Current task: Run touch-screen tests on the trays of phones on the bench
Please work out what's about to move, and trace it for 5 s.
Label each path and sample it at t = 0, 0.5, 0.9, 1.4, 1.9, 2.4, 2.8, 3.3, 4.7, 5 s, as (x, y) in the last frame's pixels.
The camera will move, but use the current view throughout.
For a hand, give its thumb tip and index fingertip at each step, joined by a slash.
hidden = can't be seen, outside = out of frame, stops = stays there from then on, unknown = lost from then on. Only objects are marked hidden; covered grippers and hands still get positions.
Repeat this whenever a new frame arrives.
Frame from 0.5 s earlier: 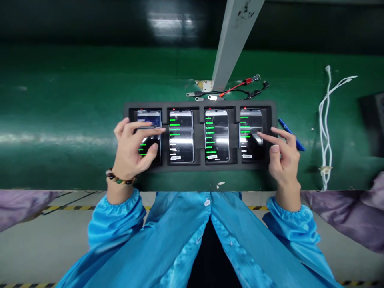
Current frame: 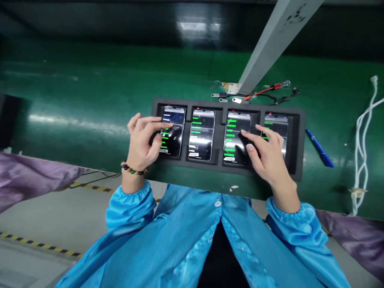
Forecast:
left hand: (161, 135)/(170, 127) (161, 134)/(169, 125) (165, 126)/(170, 116) (160, 130)/(167, 124) (158, 129)/(155, 113) (158, 132)/(153, 114) (164, 138)/(155, 115) (166, 134)/(155, 113) (168, 136)/(171, 127) (168, 138)/(170, 128)
right hand: (247, 147)/(240, 133) (258, 140)/(251, 125) (291, 160)/(282, 145) (294, 164)/(285, 149) (278, 164)/(272, 150) (218, 159)/(209, 147) (216, 151)/(208, 138) (281, 155)/(276, 142) (278, 152)/(271, 140) (248, 149)/(239, 137)

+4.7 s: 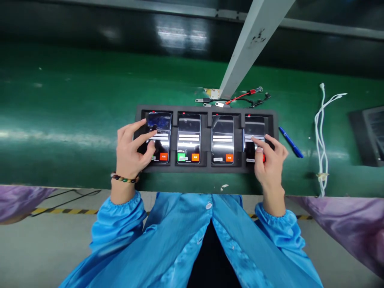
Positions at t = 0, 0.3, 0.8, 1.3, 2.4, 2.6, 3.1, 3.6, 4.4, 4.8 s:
left hand: (155, 143)/(158, 133) (155, 144)/(157, 135) (156, 122)/(157, 115) (158, 120)/(158, 114) (158, 118)/(156, 113) (157, 118)/(156, 114) (150, 132)/(152, 124) (151, 141)/(156, 132) (160, 120)/(160, 115) (143, 116)/(144, 119)
right hand: (259, 149)/(252, 139) (233, 149)/(225, 138) (266, 120)/(263, 116) (262, 118)/(259, 118) (260, 148)/(250, 139) (241, 147)/(232, 138) (206, 147)/(194, 138) (267, 131)/(260, 122) unknown

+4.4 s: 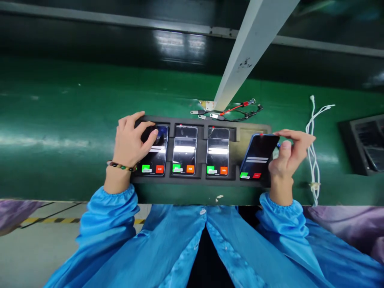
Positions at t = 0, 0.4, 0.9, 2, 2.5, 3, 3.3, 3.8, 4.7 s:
smartphone: (184, 150) (184, 150) (184, 150) (184, 150) (183, 158) (185, 154) (185, 151) stops
left hand: (156, 132)/(156, 127) (138, 132)/(139, 133) (151, 134)/(146, 128) (194, 136)/(188, 132) (189, 139)/(185, 136) (191, 140)/(190, 133) (166, 151)/(168, 139) (138, 161)/(127, 146) (143, 153)/(133, 136)

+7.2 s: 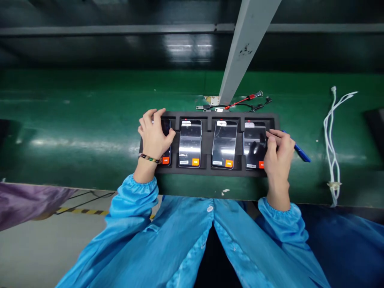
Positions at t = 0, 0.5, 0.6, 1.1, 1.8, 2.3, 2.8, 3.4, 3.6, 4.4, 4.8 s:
left hand: (176, 130)/(167, 110) (172, 133)/(165, 113) (172, 133)/(166, 114) (176, 143)/(160, 123) (199, 132)/(205, 115) (201, 131)/(202, 117) (151, 141)/(149, 133) (150, 140)/(155, 135) (165, 145)/(169, 139) (165, 142)/(169, 131) (157, 145)/(152, 130)
right hand: (273, 138)/(267, 136) (272, 140)/(268, 139) (274, 139)/(269, 140) (269, 150)/(268, 143) (230, 138)/(232, 134) (230, 140)/(231, 136) (278, 156)/(277, 145) (269, 148)/(261, 139) (249, 151)/(241, 144) (272, 161)/(259, 154) (234, 162)/(224, 155)

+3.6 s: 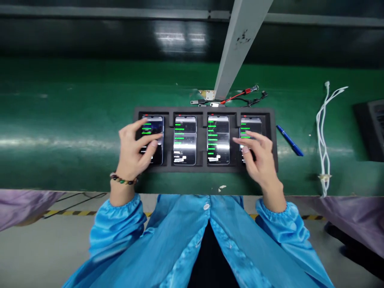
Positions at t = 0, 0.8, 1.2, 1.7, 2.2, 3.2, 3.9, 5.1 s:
left hand: (157, 143)/(162, 136) (158, 139)/(162, 127) (150, 143)/(143, 127) (140, 145)/(133, 130) (158, 140)/(142, 121) (165, 134)/(152, 112) (165, 136)/(153, 112) (198, 134)/(198, 112)
right hand: (245, 147)/(237, 140) (267, 156)/(255, 150) (230, 159)/(220, 151) (190, 157)/(181, 150) (267, 147)/(266, 135) (261, 143)/(263, 133) (264, 144)/(264, 133) (224, 145)/(224, 134)

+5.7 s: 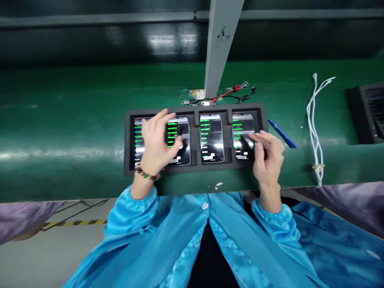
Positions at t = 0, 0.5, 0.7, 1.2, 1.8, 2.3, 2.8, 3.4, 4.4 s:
left hand: (180, 137)/(173, 116) (150, 145)/(153, 137) (168, 147)/(175, 138) (155, 145)/(158, 131) (125, 160)/(134, 152) (121, 143)/(122, 130) (134, 135)/(129, 122) stops
right hand: (256, 145)/(249, 137) (257, 140)/(247, 134) (258, 142)/(248, 134) (235, 152)/(225, 146) (196, 151)/(186, 144) (266, 135)/(265, 121) (263, 129)/(262, 117) stops

